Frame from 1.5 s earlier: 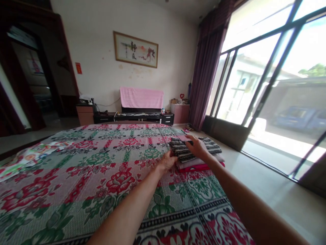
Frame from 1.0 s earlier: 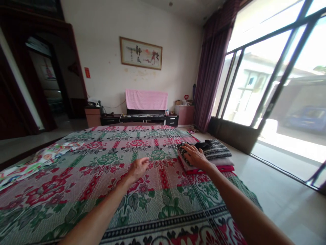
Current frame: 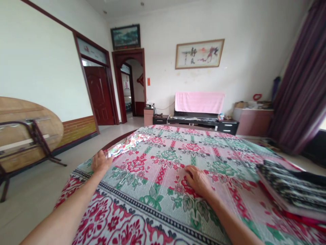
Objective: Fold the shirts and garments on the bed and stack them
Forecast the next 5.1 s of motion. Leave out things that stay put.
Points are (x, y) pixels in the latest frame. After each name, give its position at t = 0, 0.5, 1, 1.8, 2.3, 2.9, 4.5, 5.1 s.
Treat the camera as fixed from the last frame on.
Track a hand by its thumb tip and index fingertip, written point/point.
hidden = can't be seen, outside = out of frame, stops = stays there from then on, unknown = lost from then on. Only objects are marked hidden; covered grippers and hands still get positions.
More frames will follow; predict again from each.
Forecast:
white shirt with colorful cartoon prints: (126, 144) (138, 144) (162, 164) (169, 165) (175, 167) (181, 165) (186, 167) (188, 172)
left hand: (112, 155)/(105, 152) (148, 157)/(147, 159) (180, 174)/(184, 170) (154, 162)/(157, 162) (157, 157)/(159, 155) (160, 161)/(157, 163) (150, 160)/(152, 155) (156, 159)/(155, 157)
right hand: (188, 173)/(184, 171) (191, 171)/(187, 167) (198, 163)/(193, 162) (207, 164)/(206, 166) (216, 161)/(217, 160) (217, 164)/(217, 158) (181, 187)/(178, 190) (187, 193)/(185, 193)

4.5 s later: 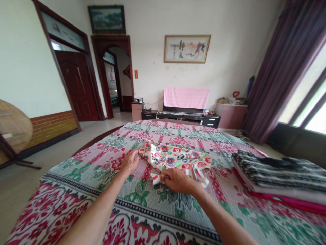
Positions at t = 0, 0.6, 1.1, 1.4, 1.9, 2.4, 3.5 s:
left hand: (137, 157)/(139, 152) (143, 156)/(142, 153) (138, 150)/(138, 149) (135, 150)/(135, 144) (137, 151)/(138, 145) (137, 150)/(134, 148) (137, 147)/(141, 146)
right hand: (166, 181)/(164, 184) (172, 186)/(170, 186) unknown

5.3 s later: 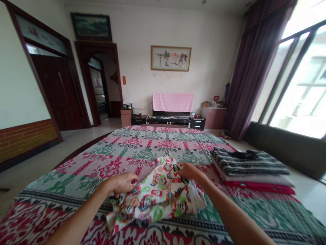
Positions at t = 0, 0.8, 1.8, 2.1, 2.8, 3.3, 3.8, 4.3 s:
white shirt with colorful cartoon prints: (157, 193) (155, 130) (157, 154) (151, 159) (152, 163) stops
left hand: (135, 189)/(139, 185) (122, 102)/(122, 101) (122, 155)/(124, 157) unknown
right hand: (178, 173)/(179, 173) (198, 93)/(192, 95) (185, 173)/(185, 177) (182, 182)/(175, 181) (183, 162)/(185, 168) (175, 158)/(180, 164) (180, 157)/(184, 162) (180, 158)/(180, 156)

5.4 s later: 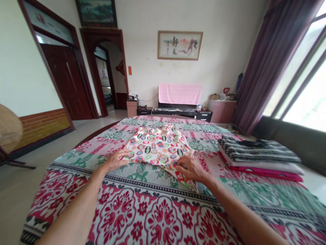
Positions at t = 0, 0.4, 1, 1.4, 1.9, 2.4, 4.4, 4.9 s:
left hand: (129, 163)/(129, 157) (126, 161)/(129, 159) (127, 157)/(127, 161) (126, 141)/(128, 145) (135, 138)/(134, 139) (138, 131)/(138, 132) unknown
right hand: (177, 167)/(177, 169) (175, 165)/(174, 173) (168, 171)/(168, 176) (181, 159)/(179, 161) (179, 159)/(179, 162) (181, 151)/(179, 153) (180, 145)/(177, 146) (181, 143)/(179, 142)

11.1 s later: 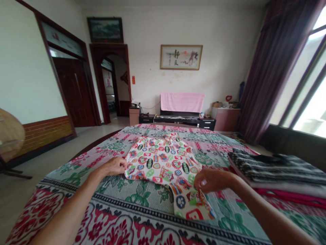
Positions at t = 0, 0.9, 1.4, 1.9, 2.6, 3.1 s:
white shirt with colorful cartoon prints: (161, 163) (161, 152) (160, 152) (162, 162) stops
right hand: (204, 190)/(199, 193) (190, 163)/(189, 156) (195, 162)/(192, 156) (202, 175)/(197, 169) (202, 170)/(200, 167) (207, 167)/(205, 168)

